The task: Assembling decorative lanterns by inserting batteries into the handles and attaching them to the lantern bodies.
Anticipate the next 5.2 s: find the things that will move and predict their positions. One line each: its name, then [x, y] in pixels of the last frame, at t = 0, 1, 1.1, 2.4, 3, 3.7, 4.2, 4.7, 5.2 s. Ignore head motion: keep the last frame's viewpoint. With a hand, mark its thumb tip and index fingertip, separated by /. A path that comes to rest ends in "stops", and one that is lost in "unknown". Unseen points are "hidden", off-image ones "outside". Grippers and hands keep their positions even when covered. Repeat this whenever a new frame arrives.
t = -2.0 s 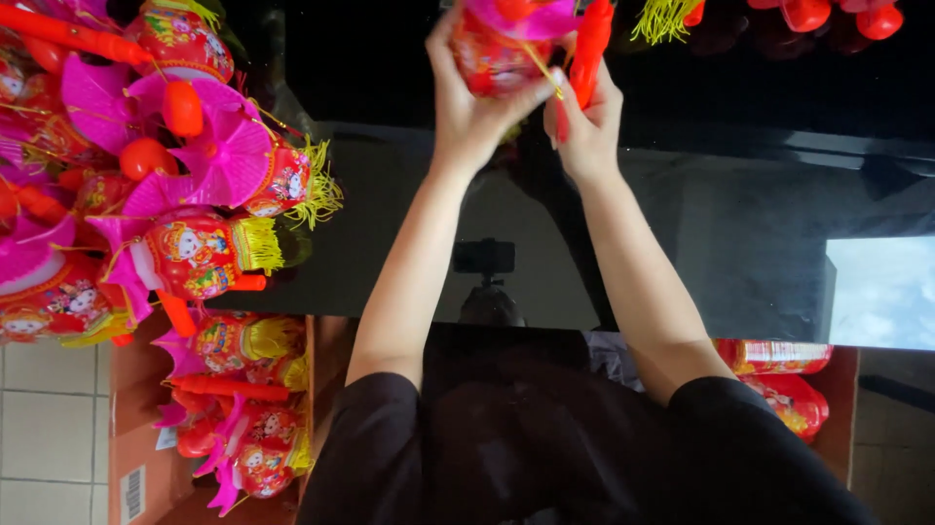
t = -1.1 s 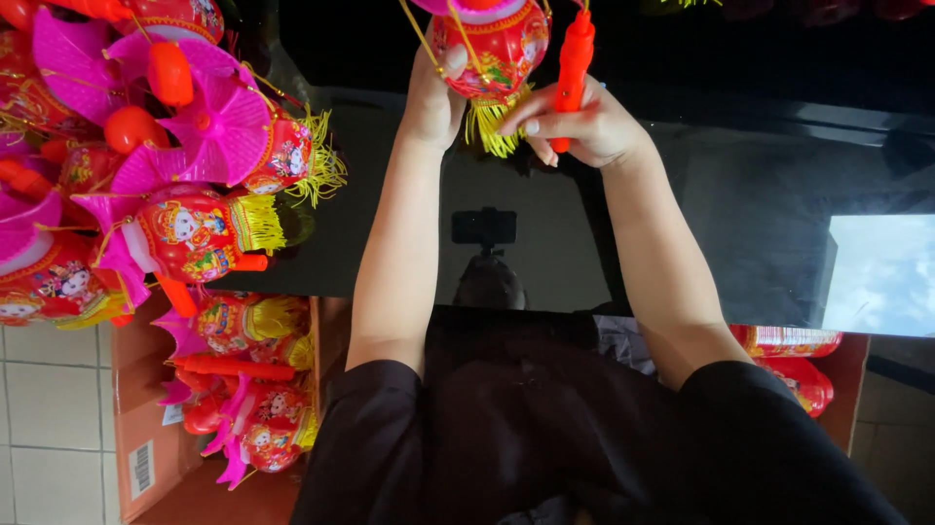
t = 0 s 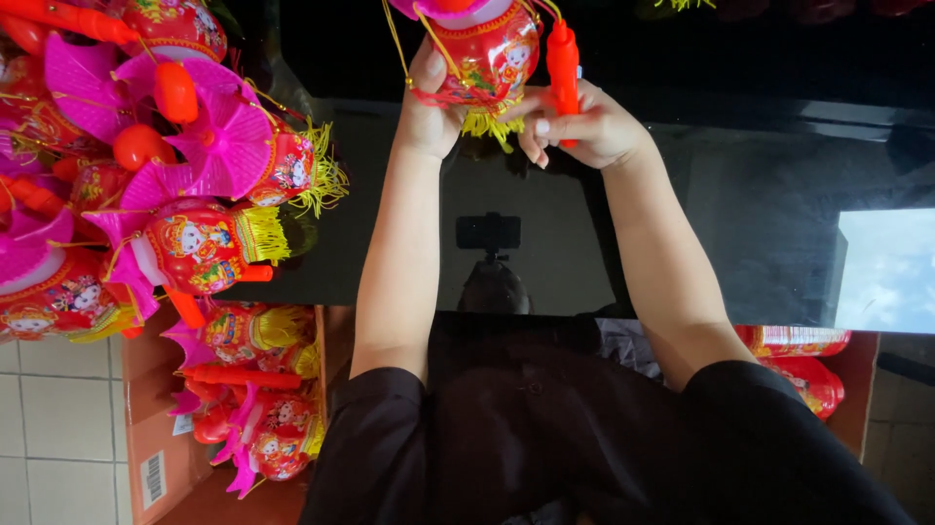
red lantern with pink roof and yellow tassel: [485, 51] [473, 111] [481, 109] outside stops
red lantern handle tube: [564, 80] [599, 44] [601, 53] [578, 104] [579, 92] [578, 99] [579, 98] [575, 94] [587, 92]
left hand: [444, 61]/[470, 19] [453, 87]/[418, 129] [444, 72]/[397, 84] [549, 84]/[551, 54] [537, 72]/[536, 50] [536, 73]/[537, 54] [535, 73]/[536, 54] [536, 69]/[537, 53] [526, 57]/[530, 52]
right hand: [535, 130]/[503, 120] [616, 42]/[607, 64] [615, 57]/[603, 66] [593, 118]/[599, 106] [605, 110]/[617, 100] [607, 110]/[603, 110] [603, 110]/[600, 108] [605, 109]/[598, 103] [608, 106]/[615, 81]

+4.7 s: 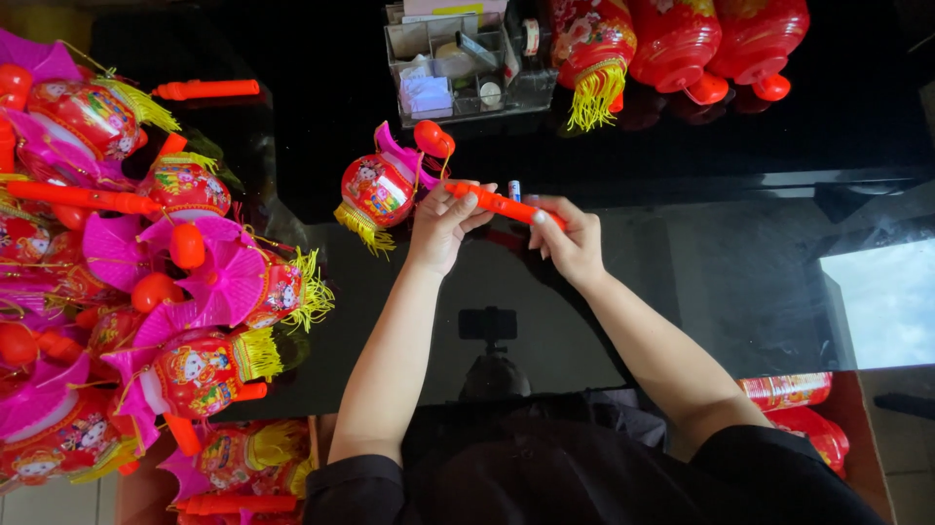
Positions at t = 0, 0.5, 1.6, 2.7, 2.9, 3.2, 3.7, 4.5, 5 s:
red lantern handle tube: [510, 207] [517, 205] [476, 200] [507, 223] [511, 227] [506, 223] [499, 214] stops
blue and white battery: [514, 191] [514, 191] [514, 191] [514, 191] [514, 191] [514, 191] [522, 195] [536, 201] [553, 195]
left hand: [475, 193]/[475, 181] [466, 186]/[469, 181] [474, 191]/[465, 196] [509, 226]/[486, 221] [515, 235]/[490, 226] [510, 230]/[484, 222] [502, 216]/[479, 215] stops
right hand: [535, 216]/[529, 211] [535, 214]/[536, 196] [542, 217]/[545, 199] [553, 203]/[543, 189] [539, 217]/[538, 202] [542, 224]/[521, 184] [518, 218]/[523, 213] [540, 208]/[532, 190] [554, 202]/[570, 176]

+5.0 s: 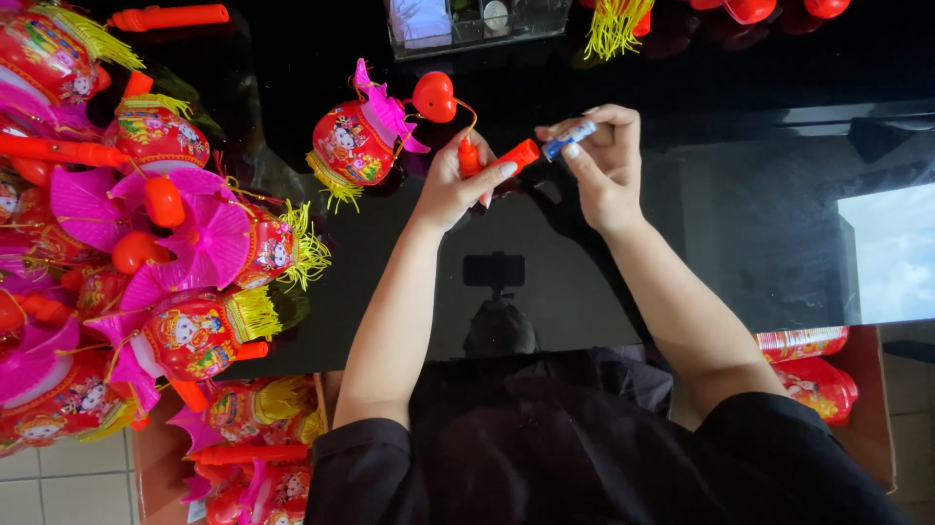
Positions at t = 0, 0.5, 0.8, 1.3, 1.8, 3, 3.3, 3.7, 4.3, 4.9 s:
red lantern handle tube: [507, 163] [518, 175] [550, 148] [530, 177] [516, 169] [514, 171] [521, 182] [523, 174] [526, 185] [528, 191]
left hand: [512, 168]/[485, 164] [511, 165]/[503, 164] [498, 141]/[510, 144] [515, 148]/[511, 128] [505, 143]/[497, 138] [512, 155]/[504, 130] [516, 155]/[507, 124] [510, 163]/[510, 139] [519, 162]/[513, 153] [518, 161]/[513, 133]
right hand: [569, 146]/[588, 115] [520, 180]/[523, 142] [577, 128]/[560, 119] [532, 169]/[524, 160] [517, 178]/[521, 154] [516, 180]/[517, 173] [516, 180]/[517, 177] [512, 187]/[524, 170] [525, 171]/[515, 172] [523, 168]/[515, 172]

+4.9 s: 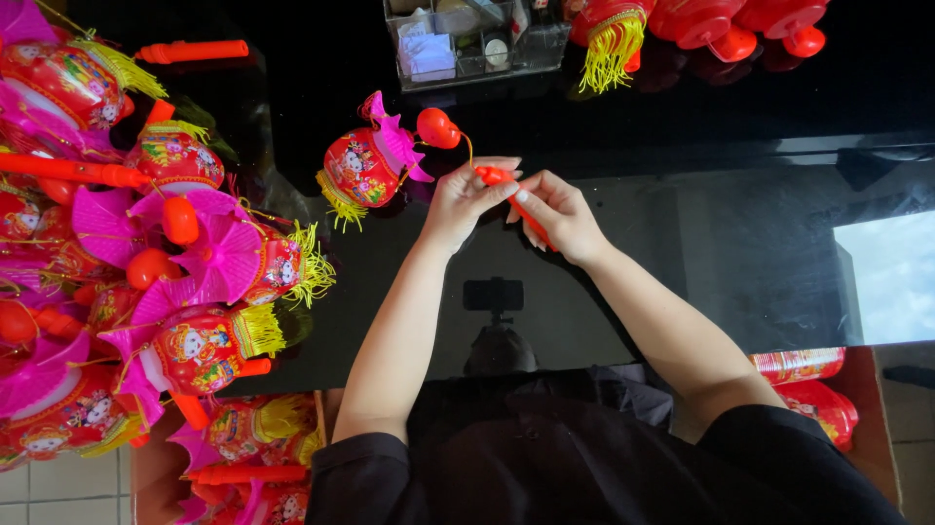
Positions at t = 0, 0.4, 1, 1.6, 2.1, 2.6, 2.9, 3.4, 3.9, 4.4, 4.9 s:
left hand: [517, 185]/[512, 159] [516, 191]/[509, 158] [513, 188]/[507, 158] [513, 192]/[512, 160] [512, 193]/[511, 162] [513, 192]/[508, 161] [512, 192]/[504, 175] [508, 186]/[500, 165] [506, 187]/[496, 171] [513, 189]/[496, 179] [519, 194]/[498, 182]
right hand: [521, 192]/[514, 195] [519, 197]/[512, 199] [513, 210]/[522, 193] [513, 217]/[523, 193] [521, 204]/[509, 193] [529, 192]/[515, 201] [522, 201]/[520, 203] [523, 205]/[521, 206] [521, 196]/[504, 214] [519, 197]/[509, 220] [520, 196]/[509, 226]

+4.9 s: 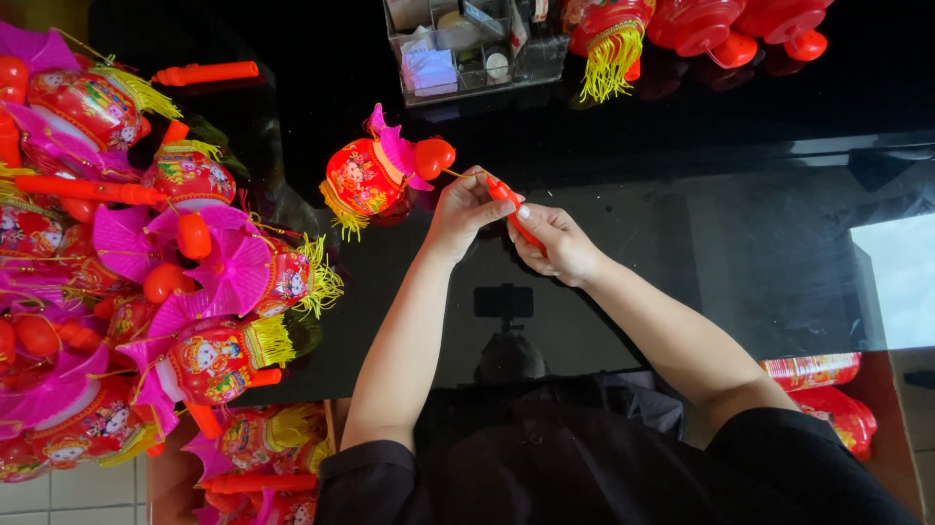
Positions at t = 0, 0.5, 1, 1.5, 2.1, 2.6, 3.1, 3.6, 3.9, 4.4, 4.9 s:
red lantern with pink roof and yellow tassel: [365, 176] [365, 176] [365, 176] [365, 176] [396, 168] [430, 168] [490, 177] [495, 187] [494, 196] [494, 212] [491, 206]
red lantern handle tube: [522, 222] [522, 222] [522, 222] [523, 224] [541, 192] [562, 180] [566, 176] [564, 183] [550, 186] stops
left hand: [521, 205]/[501, 194] [521, 206]/[503, 196] [521, 205]/[502, 196] [521, 206]/[501, 197] [444, 192]/[432, 167] [456, 179]/[414, 134] [485, 214]/[472, 170] [481, 217]/[472, 179] [482, 217]/[482, 179] [478, 214]/[492, 184] [478, 210]/[480, 178]
right hand: [523, 207]/[513, 237] [521, 208]/[511, 237] [521, 208]/[511, 237] [521, 211]/[513, 236] [537, 190]/[526, 185] [560, 180]/[552, 167] [573, 165]/[548, 168] [570, 172]/[543, 170] [559, 181]/[535, 175] [562, 179]/[537, 172] [567, 167]/[533, 167]

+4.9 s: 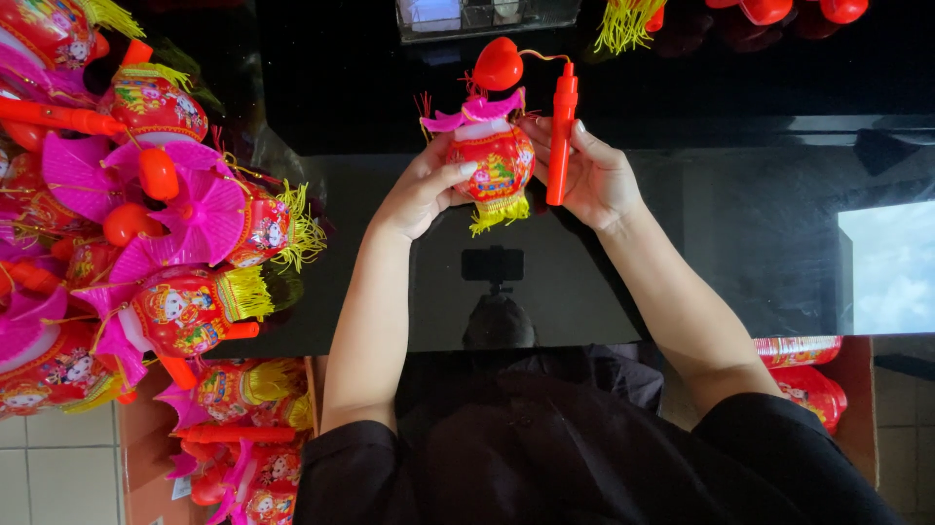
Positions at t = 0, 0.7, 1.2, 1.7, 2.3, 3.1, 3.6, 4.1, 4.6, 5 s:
red lantern with pink roof and yellow tassel: [489, 160] [489, 157] [492, 141] [477, 166] [488, 159] [491, 239] [448, 215] [414, 191] stops
red lantern handle tube: [561, 139] [575, 136] [588, 132] [559, 144] [575, 188] [563, 234] [559, 168] [556, 152] [549, 152] [559, 155]
left hand: [476, 164]/[479, 129] [458, 180]/[473, 121] [455, 165]/[461, 108] [472, 162]/[468, 129] [492, 214]/[455, 112] [487, 267]/[479, 206] [462, 220]/[420, 203] [547, 117]/[552, 103] [512, 105]/[527, 103] [513, 109]/[530, 109]
right hand: [576, 122]/[538, 120] [597, 118]/[553, 122] [611, 118]/[568, 120] [575, 140]/[540, 130] [566, 198]/[561, 169] [578, 281]/[549, 248] [565, 144]/[535, 154] [562, 164]/[563, 141] [561, 169]/[565, 158] [571, 177]/[588, 173]

